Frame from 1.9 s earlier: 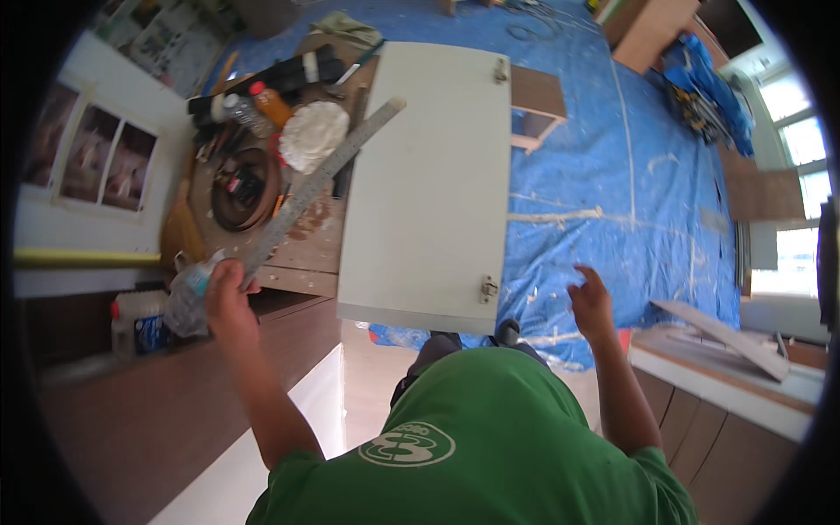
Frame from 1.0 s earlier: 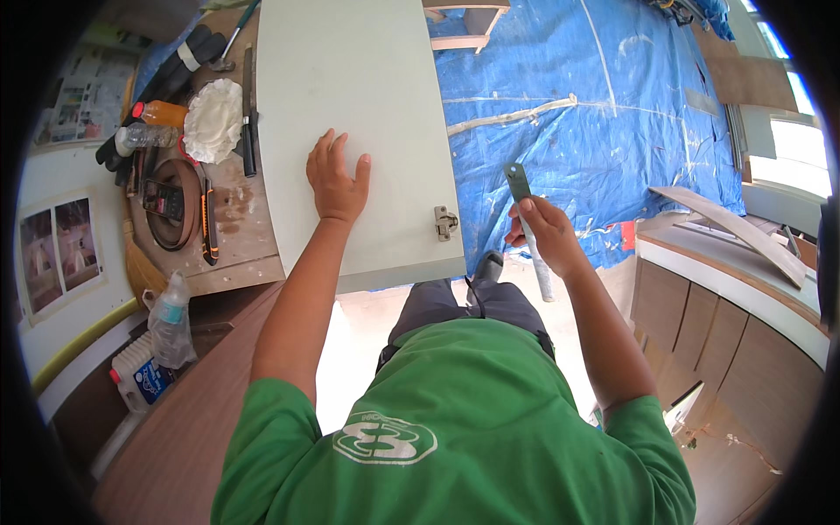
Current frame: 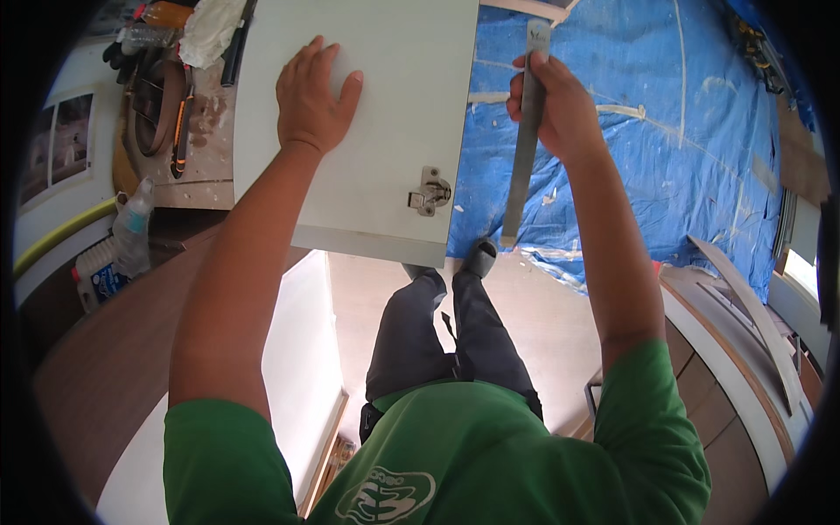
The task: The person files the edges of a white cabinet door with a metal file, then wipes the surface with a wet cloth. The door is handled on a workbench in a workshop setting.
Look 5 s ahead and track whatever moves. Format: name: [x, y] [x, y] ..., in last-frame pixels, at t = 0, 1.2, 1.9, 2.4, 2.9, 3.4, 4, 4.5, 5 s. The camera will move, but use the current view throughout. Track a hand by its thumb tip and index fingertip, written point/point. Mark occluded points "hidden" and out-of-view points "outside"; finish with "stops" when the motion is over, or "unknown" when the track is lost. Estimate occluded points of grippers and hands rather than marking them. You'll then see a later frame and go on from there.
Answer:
long flat metal ruler-like file: [526, 136] hidden hidden hidden [545, 156] hidden hidden [492, 221] [508, 208]
right hand: [537, 53]/[514, 63] outside [493, 96]/[487, 87] outside [485, 170]/[470, 159] [492, 27]/[496, 35] [490, 147]/[490, 137] [479, 166]/[475, 156] [490, 139]/[480, 126]

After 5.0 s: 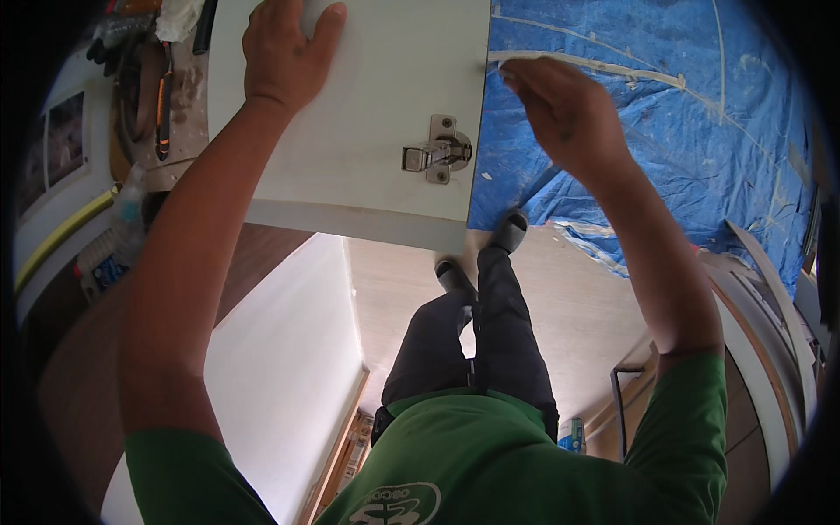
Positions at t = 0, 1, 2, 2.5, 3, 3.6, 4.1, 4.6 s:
long flat metal ruler-like file: [546, 176] hidden hidden [581, 187] [578, 202] [500, 117] [525, 171] [545, 224]
right hand: [519, 86]/[506, 67] [506, 206]/[499, 190] [501, 199]/[490, 188] [514, 174]/[504, 163] [516, 195]/[498, 183] [498, 138]/[494, 128] [496, 197]/[486, 183] [489, 232]/[478, 222]

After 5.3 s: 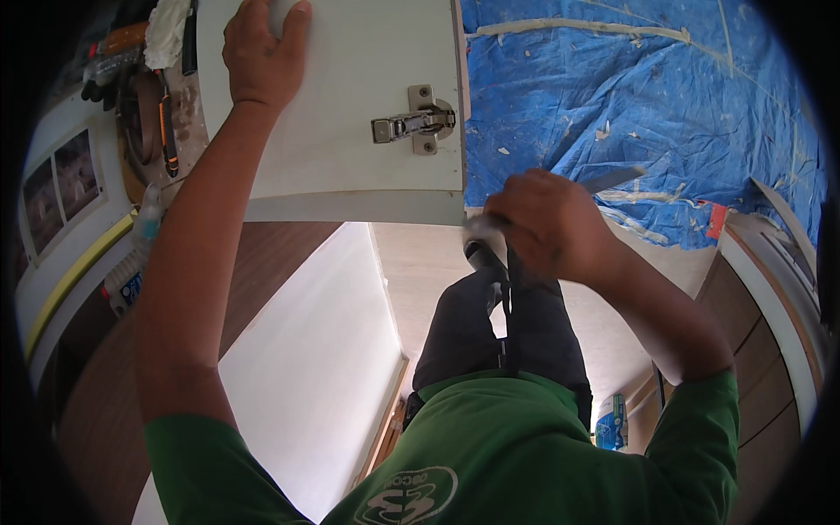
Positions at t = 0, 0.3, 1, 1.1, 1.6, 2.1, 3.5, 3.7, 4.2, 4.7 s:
long flat metal ruler-like file: [558, 198] [485, 180] [497, 178] [505, 200] [495, 205] [524, 87] [498, 138] [592, 140] [588, 149] hidden
right hand: [501, 219]/[497, 214] [446, 197]/[469, 188] [450, 185]/[477, 198] [459, 206]/[477, 216] [471, 203]/[477, 197] [463, 24]/[471, 45] [503, 149]/[498, 140] [510, 147]/[495, 135] [512, 156]/[495, 137] [498, 131]/[490, 121]

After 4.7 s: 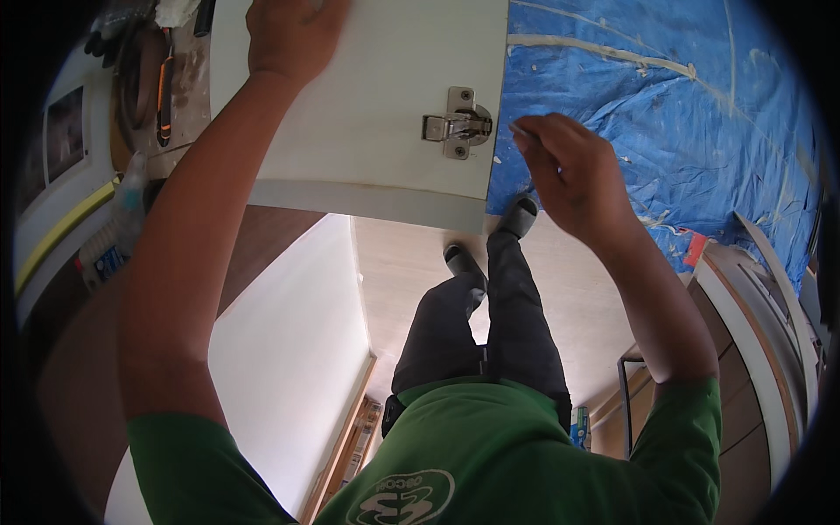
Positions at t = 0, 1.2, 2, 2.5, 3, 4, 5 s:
long flat metal ruler-like file: hidden [541, 191] [553, 190] [553, 178] [488, 129] [489, 143] hidden
right hand: [523, 145]/[517, 134] [496, 204]/[490, 189] [495, 212]/[485, 200] [497, 184]/[486, 172] [493, 140]/[488, 127] [483, 152]/[502, 155] outside

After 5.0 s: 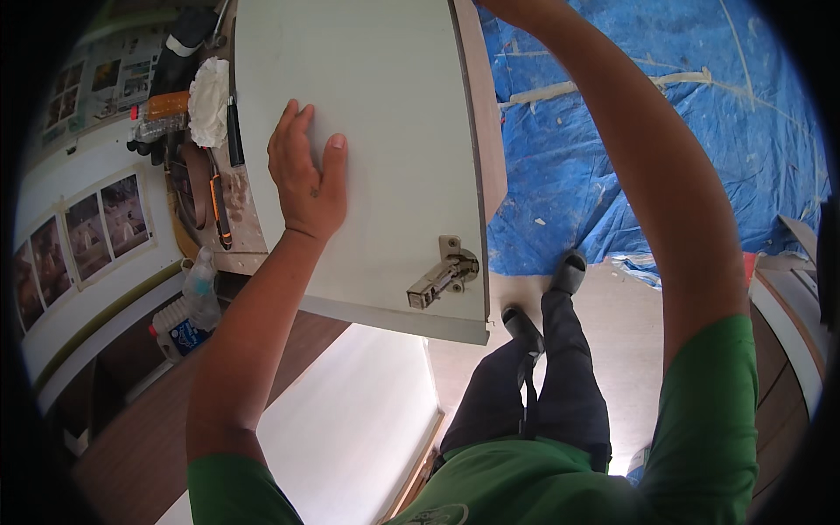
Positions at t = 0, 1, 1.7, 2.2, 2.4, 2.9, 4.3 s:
long flat metal ruler-like file: hidden hidden [483, 23] [577, 256] [549, 169] [513, 259] [544, 278]
right hand: outside outside [502, 47]/[495, 39] [535, 266]/[527, 261] [514, 183]/[526, 186] [470, 265]/[484, 270] [527, 297]/[505, 293]

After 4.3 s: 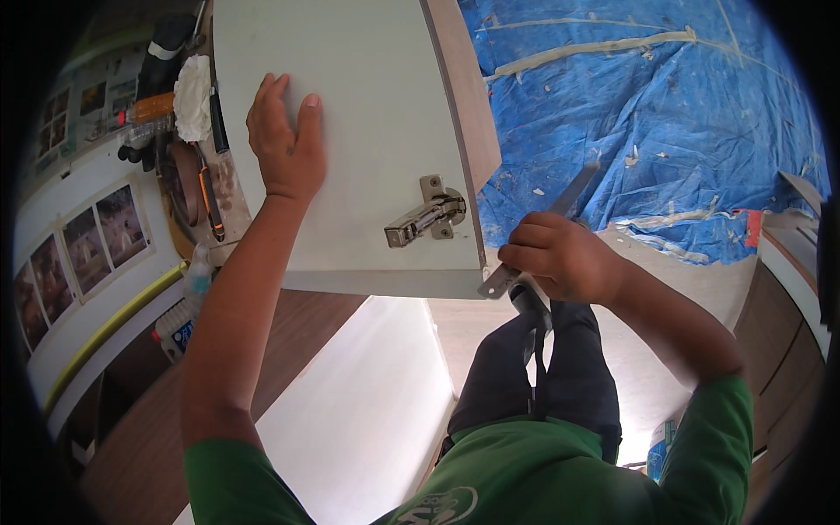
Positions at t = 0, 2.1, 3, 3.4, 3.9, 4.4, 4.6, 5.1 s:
long flat metal ruler-like file: [545, 226] [471, 18] outside outside [503, 73] [582, 86] [524, 148] [635, 190]
left hand: [315, 97]/[285, 77] [327, 110]/[295, 83] [329, 114]/[294, 85] [327, 110]/[293, 83] [326, 110]/[292, 83] [327, 112]/[294, 84] [361, 135]/[361, 93] [404, 41]/[446, 7]
right hand: [529, 249]/[504, 244] [427, 16]/[451, 41] outside [503, 18]/[487, 18] [519, 84]/[501, 70] [528, 114]/[498, 100] [553, 153]/[525, 128] [614, 136]/[608, 153]

